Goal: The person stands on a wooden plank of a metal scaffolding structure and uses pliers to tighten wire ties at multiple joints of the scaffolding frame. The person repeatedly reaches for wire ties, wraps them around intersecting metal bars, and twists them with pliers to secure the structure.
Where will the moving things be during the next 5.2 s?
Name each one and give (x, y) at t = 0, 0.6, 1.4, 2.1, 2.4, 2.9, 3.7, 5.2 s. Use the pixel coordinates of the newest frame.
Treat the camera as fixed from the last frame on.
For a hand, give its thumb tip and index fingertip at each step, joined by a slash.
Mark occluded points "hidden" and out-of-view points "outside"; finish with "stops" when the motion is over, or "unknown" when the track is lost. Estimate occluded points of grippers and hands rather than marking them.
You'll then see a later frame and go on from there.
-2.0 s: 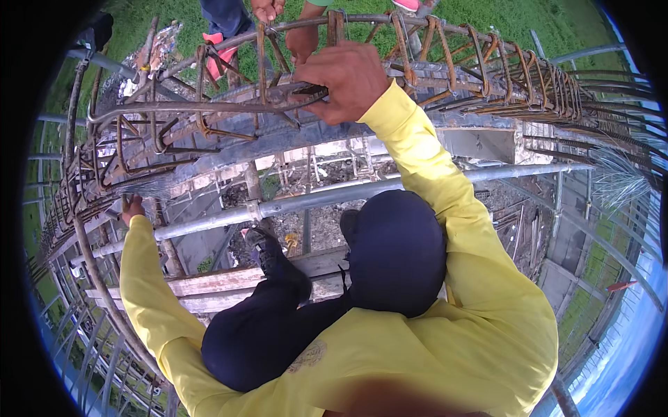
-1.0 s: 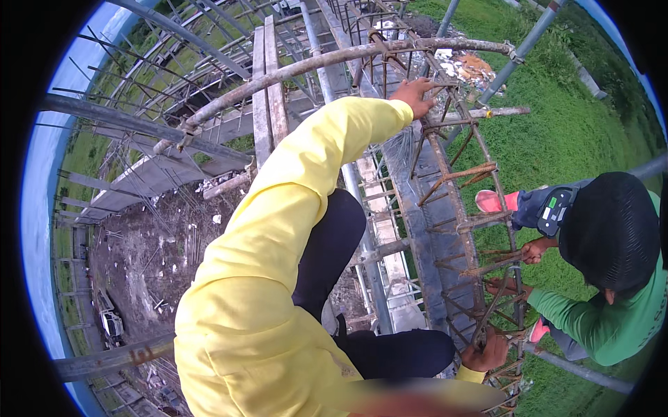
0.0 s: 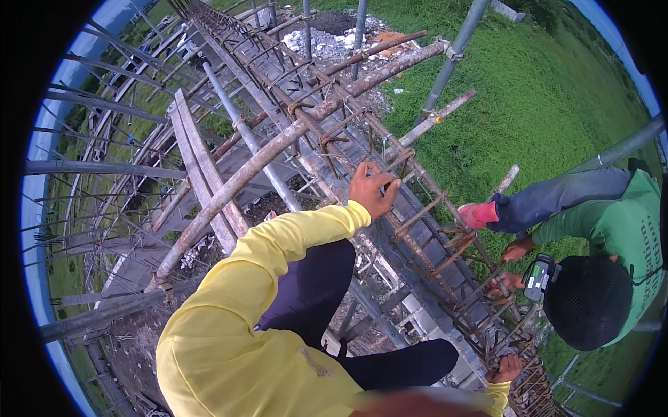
long metal wire-twisting hook tool: (503, 343) (496, 351) (479, 341) (489, 330) (494, 335) (438, 356) (399, 335) (385, 337)
thin steel tie wire: hidden hidden hidden hidden hidden hidden (341, 180) (358, 333)
left hand: (398, 184)/(395, 182) (395, 187)/(391, 190) (390, 176)/(385, 169) (353, 194)/(354, 197) (363, 197)/(364, 186) (363, 201)/(362, 197) (332, 169)/(342, 170) (352, 329)/(352, 326)
right hand: (493, 364)/(502, 364) (489, 374)/(499, 365) (491, 367)/(501, 360) (501, 363)/(510, 352) (497, 365)/(506, 359) (416, 361)/(416, 360) (378, 341)/(378, 342) (364, 343)/(363, 341)

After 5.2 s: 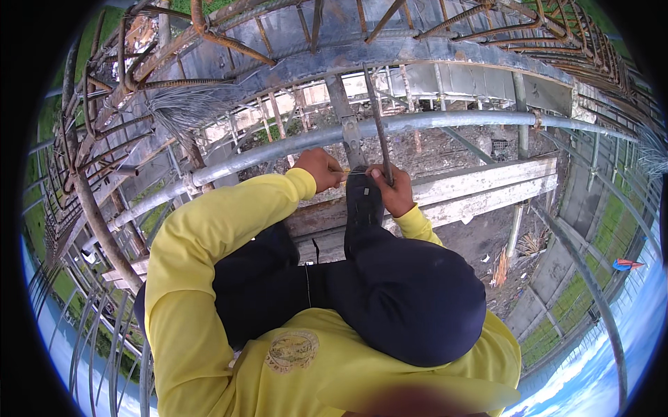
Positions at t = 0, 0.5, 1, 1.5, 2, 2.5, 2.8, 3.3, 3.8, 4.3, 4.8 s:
long metal wire-twisting hook tool: (382, 141) (376, 160) (422, 135) (415, 130) (412, 123) (398, 126) (389, 130) (376, 128) (363, 129) (369, 127) (404, 119)
thin steel tie wire: (353, 173) (346, 188) (376, 177) (341, 64) (358, 43) (360, 42) (362, 47) stops
left hand: (342, 179)/(339, 176) (338, 189)/(325, 197) (372, 157)/(367, 174) (345, 79)/(349, 75) (361, 40)/(361, 48) (358, 35)/(360, 43) (360, 45)/(361, 56) (366, 53)/(364, 64) (374, 54)/(373, 62) (375, 55)/(374, 62) (366, 54)/(371, 61)
right hand: (372, 174)/(370, 172) (371, 198)/(364, 194) (398, 184)/(390, 166) (406, 162)/(403, 152) (410, 145)/(403, 141) (405, 141)/(392, 135) (394, 147)/(382, 151) (381, 146)/(369, 153) (368, 150)/(357, 156) (373, 158)/(376, 161) (412, 134)/(404, 149)

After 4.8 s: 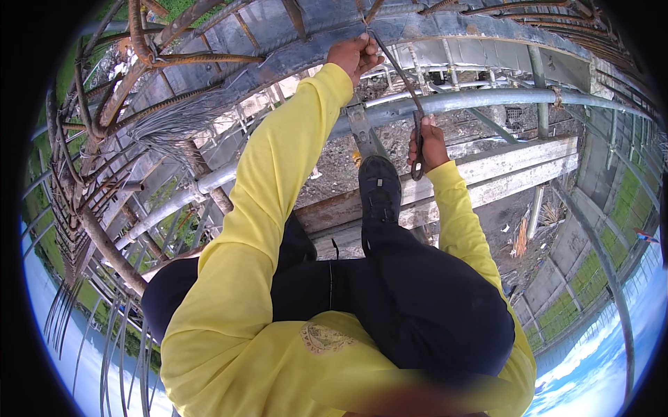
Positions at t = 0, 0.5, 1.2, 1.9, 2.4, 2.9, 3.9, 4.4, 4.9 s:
long metal wire-twisting hook tool: (415, 102) (392, 113) (361, 119) (383, 117) (408, 94) (392, 88) (384, 85) (353, 107) (342, 133)
left hand: (366, 34)/(373, 42) (381, 34)/(387, 44) (383, 36)/(382, 45) (379, 27)/(379, 36) (371, 35)/(355, 7) (375, 28)/(345, 15) (344, 11)/outside (307, 85)/(320, 69) (217, 160)/(215, 174)
right hand: (425, 118)/(418, 135) (378, 138)/(382, 145) (378, 155)/(390, 163) (392, 135)/(384, 156) (426, 124)/(432, 124) (414, 118)/(424, 127) (397, 126)/(399, 121) (379, 146)/(385, 133) (357, 170)/(372, 163)

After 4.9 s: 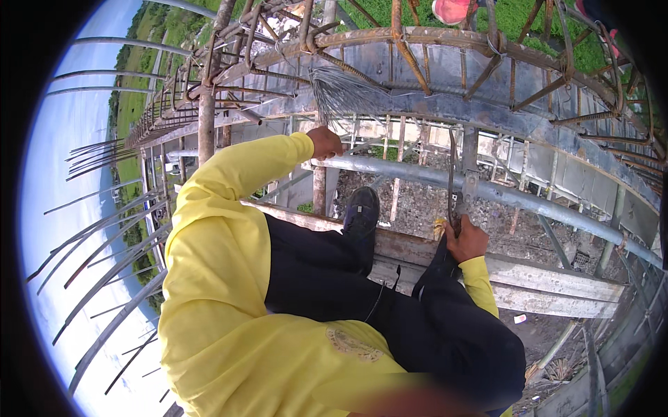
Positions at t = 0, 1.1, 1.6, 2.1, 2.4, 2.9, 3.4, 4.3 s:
long metal wire-twisting hook tool: (451, 188) (449, 185) (449, 186) (443, 187) (448, 194) (464, 193) (466, 194) (497, 203)
thin steel tie wire: hidden (305, 81) (293, 72) (227, 57) (335, 134) (445, 231) (449, 226) (467, 234)
left hand: (346, 144)/(336, 154) (307, 88)/(306, 90) (292, 81)/(296, 83) (177, 70)/(187, 81) (327, 126)/(305, 143) (441, 243)/(430, 234) (445, 227)/(440, 228) (458, 222)/(458, 224)
right hand: (446, 224)/(460, 226) (447, 221)/(460, 219) (447, 220)/(460, 220) (444, 223)/(459, 223) (445, 228)/(453, 221) (449, 225)/(447, 223) (461, 227)/(459, 227) (475, 265)/(466, 242)

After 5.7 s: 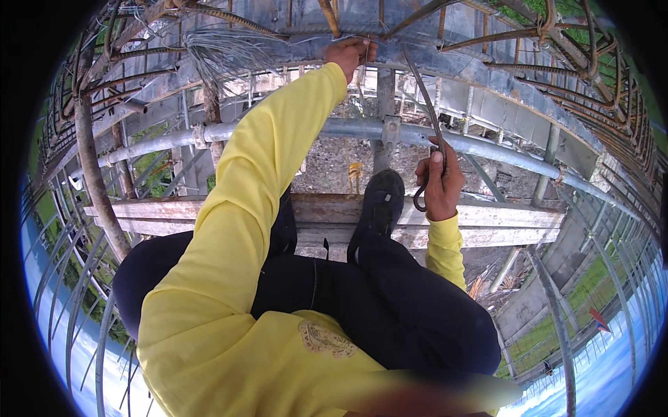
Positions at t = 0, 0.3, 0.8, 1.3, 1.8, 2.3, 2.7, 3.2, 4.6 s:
long metal wire-twisting hook tool: (435, 123) (445, 112) (422, 121) (423, 118) (418, 120) (408, 125) (399, 129) (399, 117) (424, 117)
thin steel tie wire: (366, 52) (374, 46) (377, 42) (381, 45) (384, 45) (383, 47) (381, 46) (380, 46) (387, 47)
left hand: (367, 41)/(372, 40) (371, 45)/(377, 45) (371, 46)/(375, 46) (369, 47)/(373, 52) (380, 50)/(389, 55) (394, 54)/(394, 68) (392, 57)/(383, 73) (398, 55)/(394, 68) (393, 53)/(401, 58)
right hand: (435, 151)/(429, 140) (443, 134)/(438, 126) (421, 152)/(414, 153) (425, 153)/(427, 153) (414, 138)/(415, 144) (408, 137)/(400, 146) (399, 141)/(389, 151) (407, 157)/(415, 152) (436, 152)/(441, 152)

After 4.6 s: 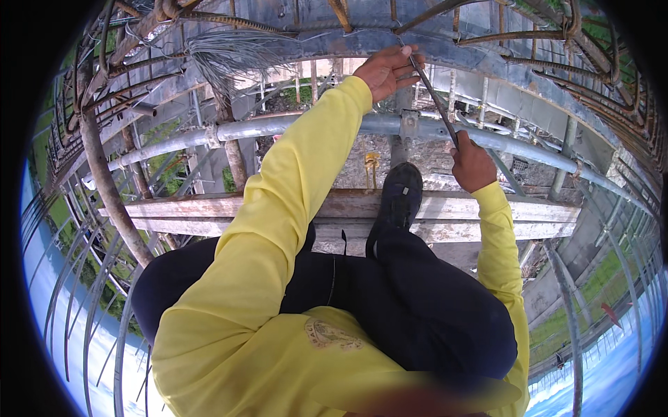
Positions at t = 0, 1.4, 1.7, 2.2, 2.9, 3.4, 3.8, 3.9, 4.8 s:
long metal wire-twisting hook tool: (441, 111) (456, 105) (446, 105) (430, 117) (441, 116) (440, 123) (437, 124) (433, 129) (371, 140)
left hand: (408, 47)/(416, 51) (402, 50)/(407, 51) (407, 48)/(404, 51) (409, 35)/(409, 41) (409, 43)/(392, 18) (410, 36)/(392, 18) (369, 84)/(376, 59) (285, 143)/(280, 145) (113, 109)/(131, 115)
right hand: (455, 146)/(460, 147) (468, 131)/(454, 150) (452, 128)/(444, 145) (429, 140)/(426, 151) (434, 150)/(433, 157) (427, 158)/(424, 163) (425, 162)/(424, 168) (418, 172)/(418, 173) (389, 177)/(393, 166)

